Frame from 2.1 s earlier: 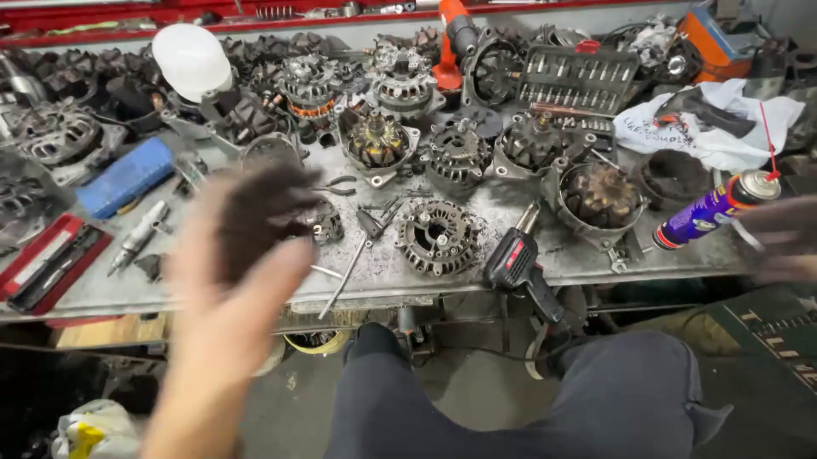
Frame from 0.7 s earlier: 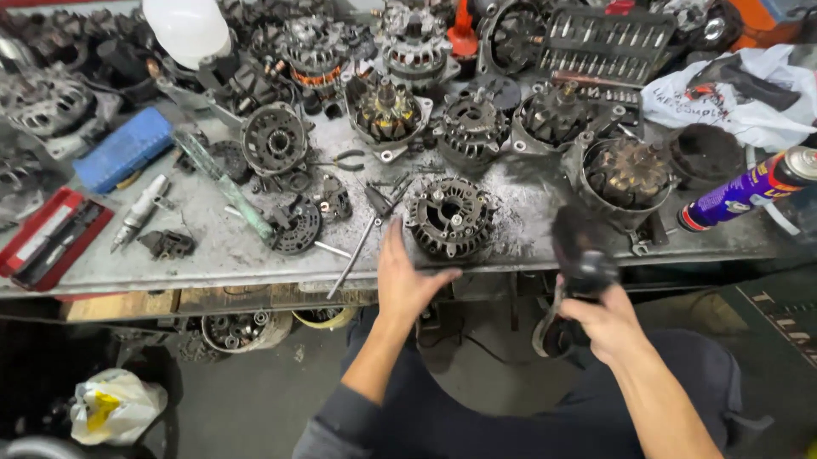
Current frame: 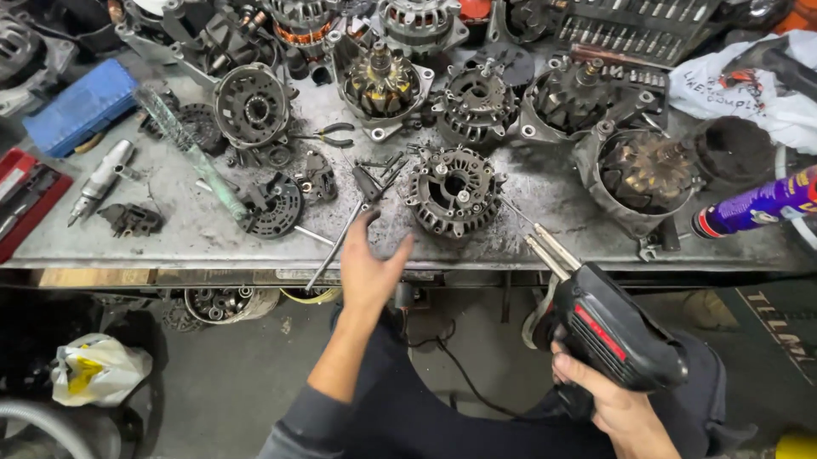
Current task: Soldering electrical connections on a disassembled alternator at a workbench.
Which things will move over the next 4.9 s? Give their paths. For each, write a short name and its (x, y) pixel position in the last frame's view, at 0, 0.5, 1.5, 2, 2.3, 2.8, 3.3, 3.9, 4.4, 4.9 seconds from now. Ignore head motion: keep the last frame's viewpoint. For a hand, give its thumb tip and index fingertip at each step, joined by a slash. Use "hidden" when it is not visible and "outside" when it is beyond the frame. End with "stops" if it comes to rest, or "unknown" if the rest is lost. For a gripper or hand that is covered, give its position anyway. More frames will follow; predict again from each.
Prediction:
black soldering gun: (608, 331) (583, 330) (579, 334) (578, 337) (582, 333) (590, 332) (573, 339) (601, 328) (613, 337) (610, 334)
black-handled screwdriver: (366, 184) (366, 184) (366, 184) (366, 184) (362, 183) (356, 182) (351, 182) (409, 238) (446, 252) (454, 248)
left hand: (415, 240)/(373, 211) (368, 235)/(352, 223) (351, 190)/(334, 191) (351, 175)/(341, 171) (379, 171)/(345, 174) (367, 185)/(343, 186) (363, 187)/(339, 186) (402, 251)/(407, 236) (451, 256)/(441, 246) (457, 254)/(445, 247)

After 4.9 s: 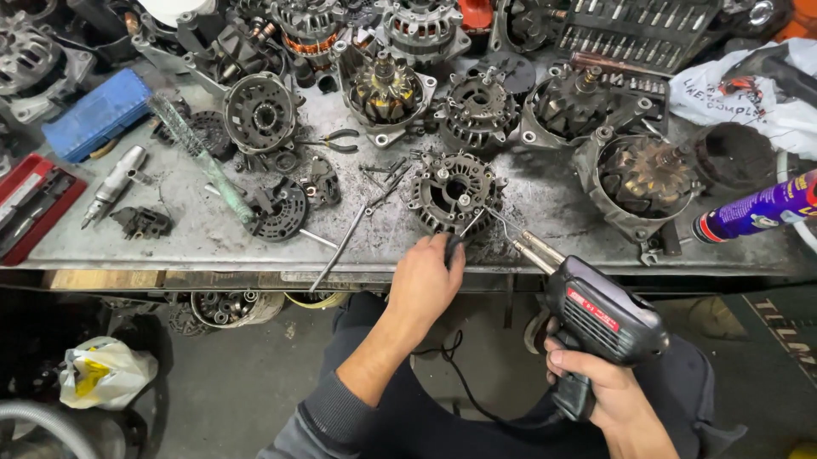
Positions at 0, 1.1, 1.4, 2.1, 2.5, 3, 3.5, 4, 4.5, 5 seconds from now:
black soldering gun: (600, 315) (618, 302) (610, 288) (610, 285) (614, 297) (598, 305) (606, 306) (606, 301) (614, 294) (618, 290)
black-handled screwdriver: (456, 242) (411, 240) (366, 242) (354, 225) (388, 246) (447, 240) (447, 244) (452, 238) (458, 237) (431, 212)
left hand: (458, 250)/(447, 244) (418, 252)/(408, 229) (373, 250)/(362, 233) (362, 228)/(348, 225) (400, 247)/(384, 234) (453, 248)/(438, 223) (452, 255)/(442, 232) (454, 249)/(443, 233) (460, 251)/(449, 235) (464, 242)/(423, 217)
right hand: (557, 360)/(552, 328) (583, 353)/(569, 322) (585, 341)/(561, 312) (581, 333)/(562, 311) (584, 347)/(567, 318) (564, 354)/(563, 318) (570, 352)/(566, 318) (570, 352)/(561, 318) (584, 346)/(565, 317) (592, 344)/(570, 316)

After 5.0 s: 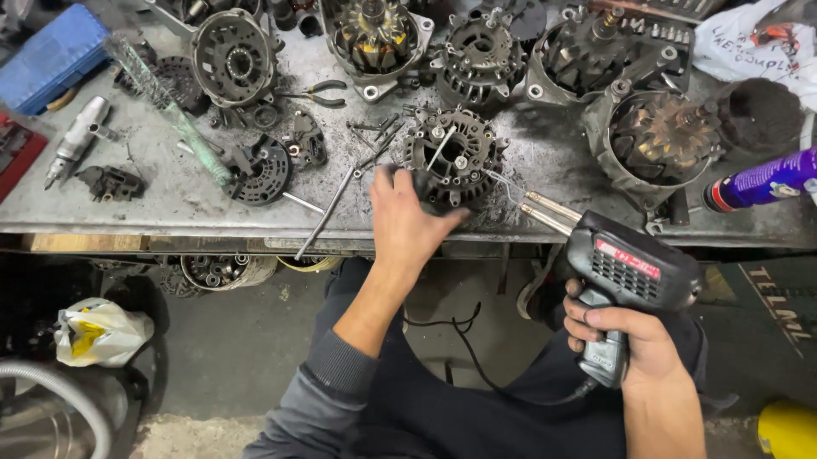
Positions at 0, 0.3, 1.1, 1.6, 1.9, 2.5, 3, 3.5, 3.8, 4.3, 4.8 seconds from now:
black soldering gun: (628, 265) (621, 276) (580, 300) (587, 300) (590, 297) (580, 308) (596, 284) (598, 280) (595, 288) (686, 353) (623, 329)
black-handled screwdriver: (424, 176) (419, 161) (393, 245) (390, 275) (385, 268) (408, 236) (413, 223) (428, 207) (410, 219) (380, 240) (393, 232)
slotted alternator housing with stator: (452, 154) (455, 158) (429, 173) stops
left hand: (460, 211)/(414, 182) (459, 209)/(413, 159) (395, 253)/(386, 242) (401, 286)/(382, 287) (397, 280)/(377, 278) (412, 251)/(402, 232) (416, 236)/(406, 208) (425, 222)/(410, 220) (438, 207)/(433, 210) (384, 252)/(381, 239) (399, 244)/(391, 224)
right hand: (596, 323)/(573, 292) (578, 333)/(564, 296) (540, 351)/(544, 299) (546, 355)/(546, 297) (549, 354)/(548, 302) (541, 356)/(545, 305) (564, 344)/(545, 310) (566, 343)/(548, 309) (550, 347)/(541, 311) (586, 366)/(596, 303) (565, 371)/(570, 319)

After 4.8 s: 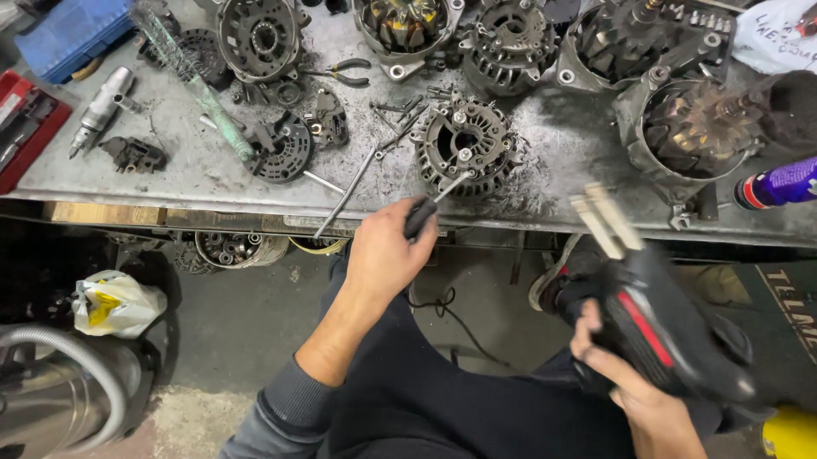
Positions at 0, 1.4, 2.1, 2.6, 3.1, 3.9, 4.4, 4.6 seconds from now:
black soldering gun: (654, 325) (671, 356) (657, 368) (627, 345) (624, 327) (610, 314) (623, 316) (615, 320)
black-handled screwdriver: (425, 213) (403, 260) (416, 269) (409, 261) (414, 261) (443, 230) (417, 256) (410, 255)
left hand: (431, 225)/(423, 204) (425, 271)/(401, 270) (433, 271)/(412, 286) (426, 267)/(413, 274) (434, 265)/(418, 274) (453, 238)/(444, 224) (440, 264)/(410, 267) (432, 265)/(410, 267)
right hand: (589, 362)/(598, 311) (597, 400)/(616, 346) (582, 377)/(597, 339) (600, 388)/(576, 328) (587, 365)/(574, 318) (569, 350)/(569, 305) (582, 355)/(574, 301) (576, 363)/(569, 303)

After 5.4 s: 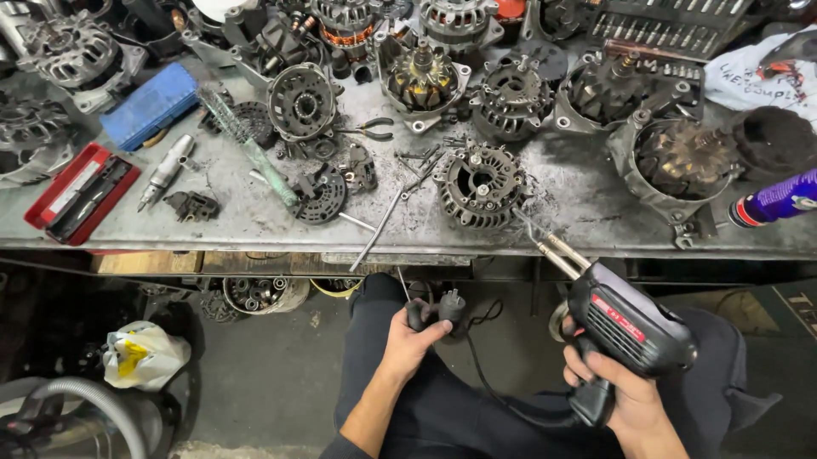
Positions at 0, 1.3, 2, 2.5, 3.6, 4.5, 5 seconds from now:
black soldering gun: (623, 321) (571, 234) stops
black-handled screwdriver: (414, 311) (425, 306) (436, 310) (413, 298) (360, 317) (397, 220) (446, 229)
black power plug: (451, 307) (471, 302) (482, 315) (455, 298) (393, 317) (424, 229) (471, 243)
black and yellow pliers: (370, 129) (370, 129) (370, 129) (370, 129) (357, 123) (463, 203) (521, 244)
left hand: (445, 328)/(430, 320) (455, 310)/(448, 314) (468, 322)/(456, 323) (437, 302)/(441, 301) (372, 318)/(379, 317) (402, 225)/(415, 234) (454, 226)/(457, 245)
right hand: (589, 365)/(579, 320) (514, 322)/(520, 296) (514, 323)/(519, 313) (762, 383)/(763, 405) (385, 131)/(376, 120) (481, 214)/(495, 199) (565, 256)/(548, 225)

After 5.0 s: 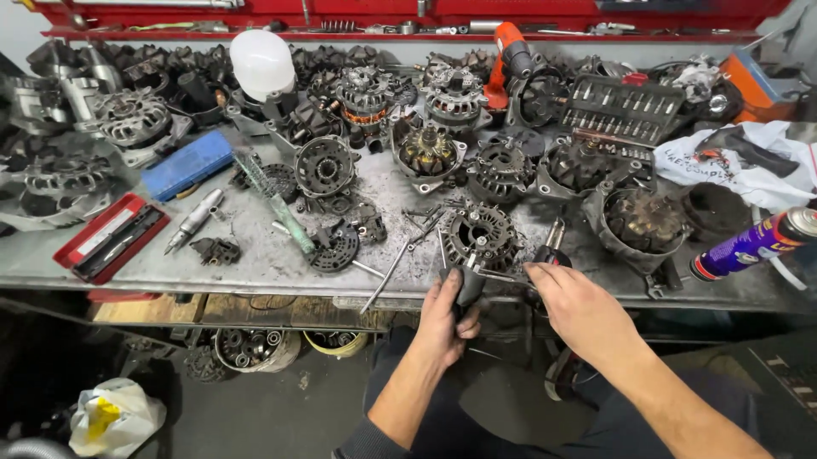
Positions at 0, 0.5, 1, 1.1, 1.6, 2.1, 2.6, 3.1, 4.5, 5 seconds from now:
black-handled screwdriver: (447, 272) (451, 283) (446, 298) (447, 300) (455, 308) (458, 307) (449, 311) (450, 316) (444, 334) (442, 336)
black power plug: (468, 284) (477, 301) (473, 317) (475, 319) (479, 329) (480, 331) (476, 333) (473, 341) stops
black and yellow pliers: (511, 277) (518, 310) (511, 326) (511, 328) (514, 333) (515, 325) (513, 340) (513, 342) (512, 336) (513, 346)
left hand: (454, 268)/(456, 286) (475, 285)/(465, 299) (458, 308)/(462, 313) (459, 310)/(463, 319) (465, 315)/(472, 323) (472, 311)/(463, 323) (464, 319)/(481, 326) (465, 319)/(479, 330) (476, 358)/(477, 333) (476, 353)/(468, 336)
right hand: (547, 293)/(531, 268) (521, 332)/(537, 327) (512, 352)/(512, 342) (511, 353)/(513, 347) (508, 352)/(514, 344) (535, 335)/(532, 323) (510, 355)/(517, 364) (509, 355)/(517, 357) (538, 355)/(527, 327) (514, 362)/(523, 358)

